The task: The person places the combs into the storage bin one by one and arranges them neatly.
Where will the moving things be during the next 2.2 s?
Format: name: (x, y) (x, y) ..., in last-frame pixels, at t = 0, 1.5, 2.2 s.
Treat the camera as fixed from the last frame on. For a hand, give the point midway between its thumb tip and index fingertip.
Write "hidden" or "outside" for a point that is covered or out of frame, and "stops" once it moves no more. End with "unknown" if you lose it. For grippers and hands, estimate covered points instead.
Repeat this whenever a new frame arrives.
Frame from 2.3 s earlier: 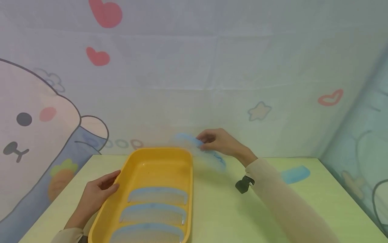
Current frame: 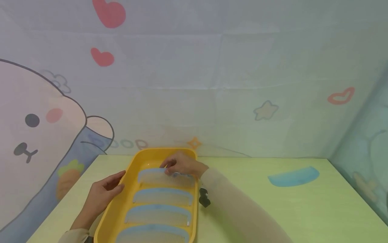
right hand: (164, 168) (166, 174) (170, 159)

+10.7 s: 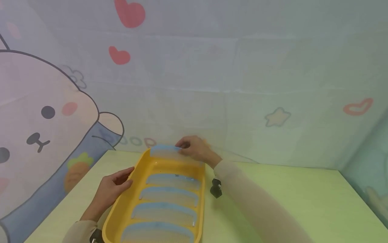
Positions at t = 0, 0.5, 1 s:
translucent blue comb: (175, 154) (174, 164) (174, 168)
right hand: (178, 149) (176, 156) (176, 160)

